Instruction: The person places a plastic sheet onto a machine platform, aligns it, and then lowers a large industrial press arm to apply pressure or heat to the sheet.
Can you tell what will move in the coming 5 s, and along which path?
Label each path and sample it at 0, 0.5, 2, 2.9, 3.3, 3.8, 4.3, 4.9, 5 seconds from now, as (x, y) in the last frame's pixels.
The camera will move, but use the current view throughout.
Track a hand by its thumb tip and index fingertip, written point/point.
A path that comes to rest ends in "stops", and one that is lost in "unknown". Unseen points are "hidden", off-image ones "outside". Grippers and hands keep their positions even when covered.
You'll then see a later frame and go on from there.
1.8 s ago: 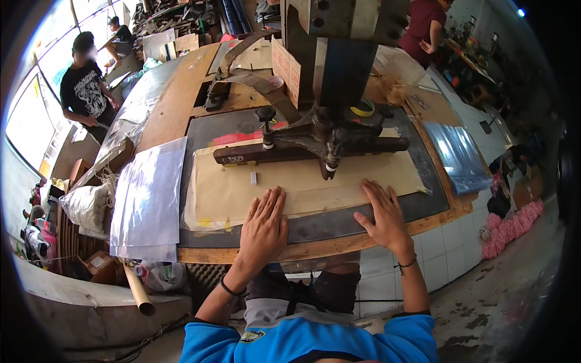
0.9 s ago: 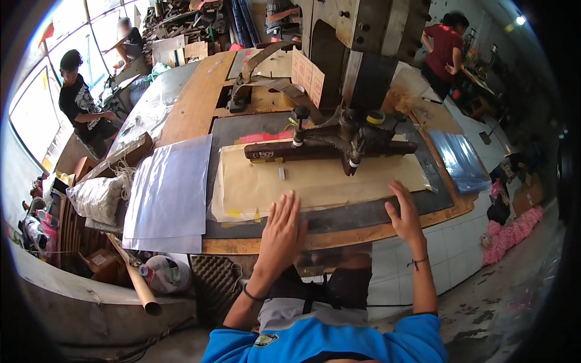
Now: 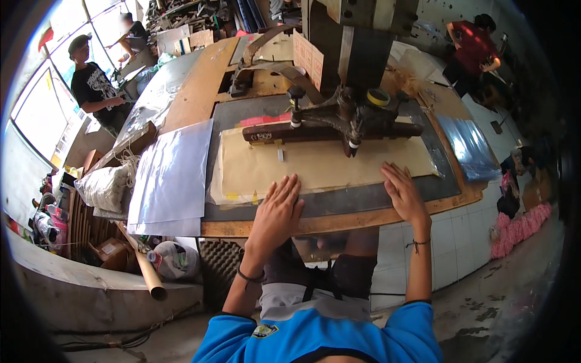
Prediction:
left hand: (301, 203)/(297, 183) (292, 197)/(291, 177) (291, 206)/(290, 186) (290, 201)/(288, 185) (288, 200)/(284, 184) (290, 202)/(288, 183) (290, 202)/(290, 186) stops

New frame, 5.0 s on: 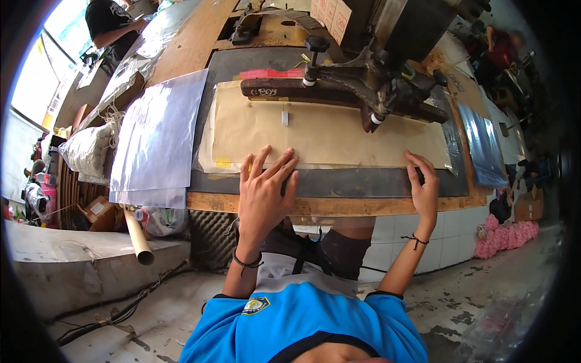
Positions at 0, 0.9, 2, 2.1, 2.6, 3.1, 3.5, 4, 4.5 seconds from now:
left hand: (293, 174)/(295, 158) (292, 174)/(294, 159) (292, 177)/(292, 157) (292, 176)/(292, 158) (281, 172)/(282, 156) stops

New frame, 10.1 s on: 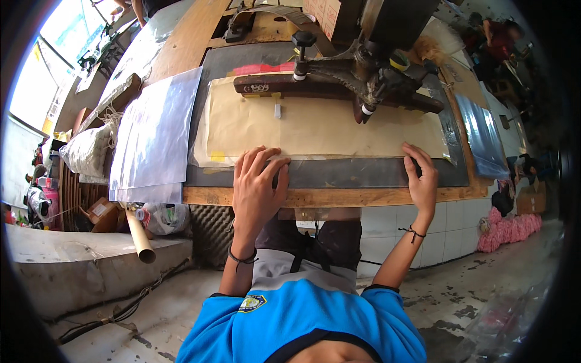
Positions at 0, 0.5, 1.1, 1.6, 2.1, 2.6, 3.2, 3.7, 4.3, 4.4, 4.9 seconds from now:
clear plastic sheet: (334, 181) (336, 179) (336, 178) (335, 177) (332, 179) (332, 178) (331, 181) (333, 179) (336, 191) (335, 194) (332, 188)
left hand: (281, 168)/(284, 160) (280, 166)/(280, 158) (276, 164)/(277, 152) (280, 166)/(278, 144) (278, 166)/(276, 146) (279, 166)/(277, 146) (278, 167)/(277, 147) (281, 163)/(277, 143) (297, 180)/(299, 157) (300, 187)/(305, 161) (307, 182)/(314, 160)
right hand: (405, 157)/(405, 147) (405, 156)/(404, 147) (404, 155)/(404, 147) (404, 155)/(404, 146) (354, 154)/(361, 134) (345, 157)/(354, 134) (345, 157)/(352, 135) (364, 177)/(366, 148) (376, 209)/(375, 194) (367, 225)/(368, 215) (370, 211)/(375, 203)

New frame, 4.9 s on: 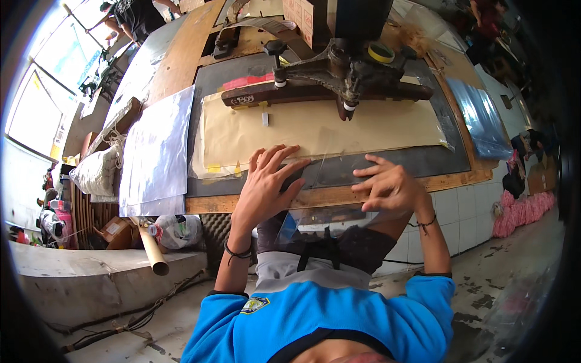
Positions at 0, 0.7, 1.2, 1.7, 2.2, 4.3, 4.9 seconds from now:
clear plastic sheet: (327, 187) (329, 188) (330, 185) (334, 185) (336, 184) (333, 190) (339, 198)
left hand: (301, 183)/(306, 161) (316, 182)/(316, 151) (305, 177)/(315, 149) (302, 178)/(314, 148) (310, 183)/(314, 149) (304, 176)/(313, 148) (314, 189)/(318, 162)
right hand: (367, 207)/(372, 199) (325, 197)/(326, 154) (330, 201)/(330, 158) (341, 198)/(339, 157) (342, 196)/(339, 157) (331, 187)/(330, 142) (330, 193)/(322, 156)

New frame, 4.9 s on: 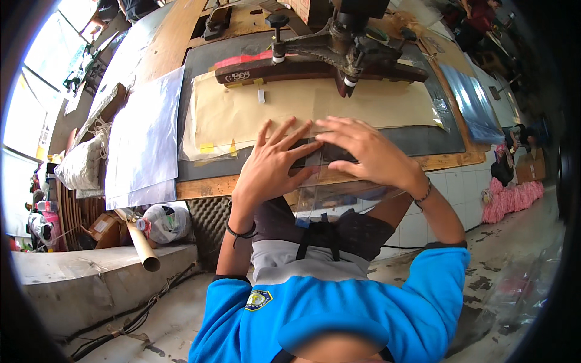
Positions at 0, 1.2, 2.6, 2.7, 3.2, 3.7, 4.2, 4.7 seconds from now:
clear plastic sheet: (340, 178) (355, 175) (478, 103) (472, 104) (469, 103) (471, 103) (468, 94) (468, 94)
clear plastic sheet: (144, 132) (144, 132) (144, 132) (144, 132) (144, 132) (144, 132) (144, 132) (137, 146)
left hand: (312, 169)/(316, 142) (310, 184)/(301, 175) (303, 181)/(300, 173) (303, 179)/(300, 171) (305, 176)/(302, 169) (305, 177)/(302, 170) (304, 186)/(301, 180) (178, 83)/(167, 77)
right hand: (330, 173)/(321, 135) (340, 175)/(345, 159) (492, 115)/(488, 113) (488, 115)/(485, 115) (488, 119)/(487, 127) (473, 124)/(476, 126) (404, 169)/(399, 162) (254, 224)/(254, 218)

